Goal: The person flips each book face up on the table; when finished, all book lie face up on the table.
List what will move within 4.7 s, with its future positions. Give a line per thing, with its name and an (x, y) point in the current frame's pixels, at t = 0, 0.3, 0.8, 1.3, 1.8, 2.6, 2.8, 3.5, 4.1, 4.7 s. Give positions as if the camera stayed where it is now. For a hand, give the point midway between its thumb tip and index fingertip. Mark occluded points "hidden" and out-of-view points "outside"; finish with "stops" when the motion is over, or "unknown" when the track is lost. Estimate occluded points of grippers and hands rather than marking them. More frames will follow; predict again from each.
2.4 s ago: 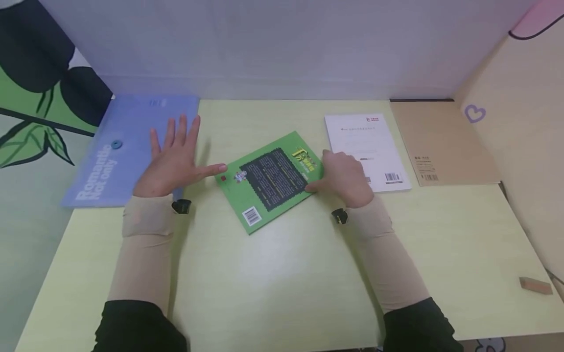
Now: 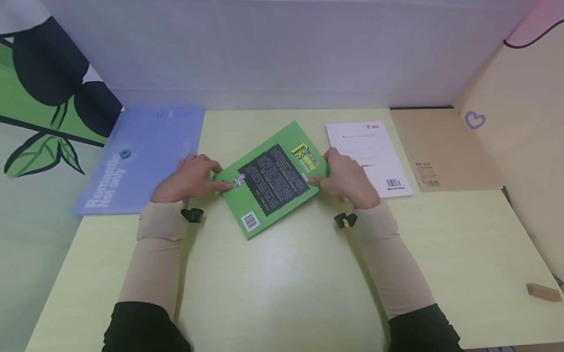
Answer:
green illustrated book: (273, 180) (273, 180) (273, 176) (273, 157) (273, 143) (275, 135) (275, 134) (277, 141) (279, 140) (278, 134)
left hand: (220, 182) (220, 182) (219, 179) (215, 162) (211, 152) (212, 145) (210, 143) (211, 141) (208, 136) (206, 135)
right hand: (309, 173) (308, 171) (315, 169) (321, 155) (326, 144) (331, 135) (332, 133) (337, 125) stops

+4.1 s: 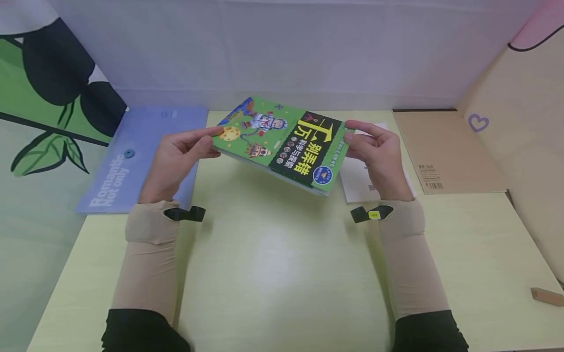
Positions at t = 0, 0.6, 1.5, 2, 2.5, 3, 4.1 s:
right hand: (337, 129) (338, 129) (342, 129) (342, 128) (342, 129) (342, 125) (323, 133)

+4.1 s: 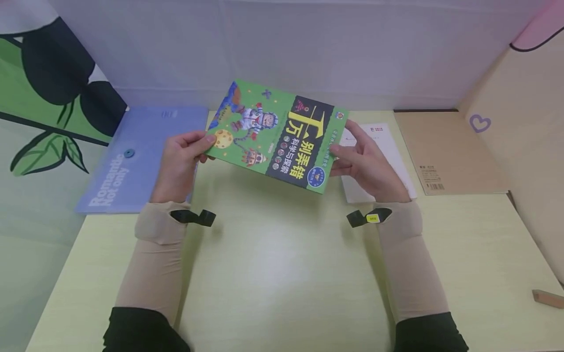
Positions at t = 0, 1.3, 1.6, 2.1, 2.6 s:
green illustrated book: (279, 133) (271, 144) (272, 156) (277, 159) (274, 173)
left hand: (210, 137) (204, 137) (206, 141) (212, 153) (220, 207)
right hand: (323, 134) (324, 142) (325, 145) (330, 142) (308, 127)

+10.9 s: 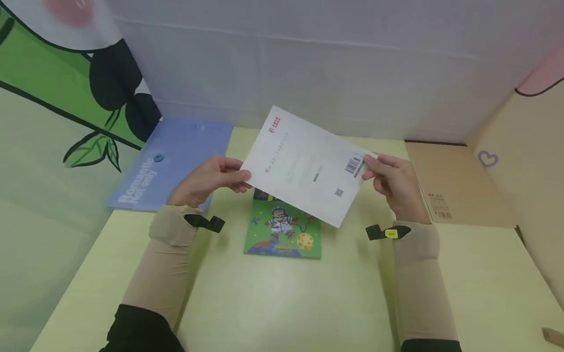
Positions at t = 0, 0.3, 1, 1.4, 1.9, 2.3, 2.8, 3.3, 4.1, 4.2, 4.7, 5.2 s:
white paperback book: (305, 166) (304, 159) (303, 151) (302, 152) (302, 157) (300, 159) (295, 164) (292, 165) (289, 165) (289, 164) (289, 170) (289, 172)
left hand: (245, 175) (242, 170) (241, 161) (239, 161) (237, 158) (236, 156) (235, 156) (232, 155) (226, 151) stops
right hand: (355, 157) (355, 157) (353, 158) (353, 154) (352, 155) (352, 154) (351, 157) (346, 161) (344, 165) (343, 165) (339, 173) (335, 182)

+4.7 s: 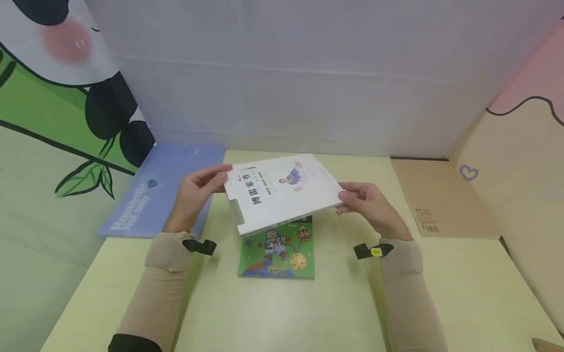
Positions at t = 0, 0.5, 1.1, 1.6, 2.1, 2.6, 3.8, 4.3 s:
white paperback book: (282, 190) (282, 191) (282, 187) (283, 183) (281, 182) (281, 176) stops
right hand: (330, 191) (327, 200) (325, 195) (327, 189) (329, 190) (328, 186) (331, 178) (333, 177)

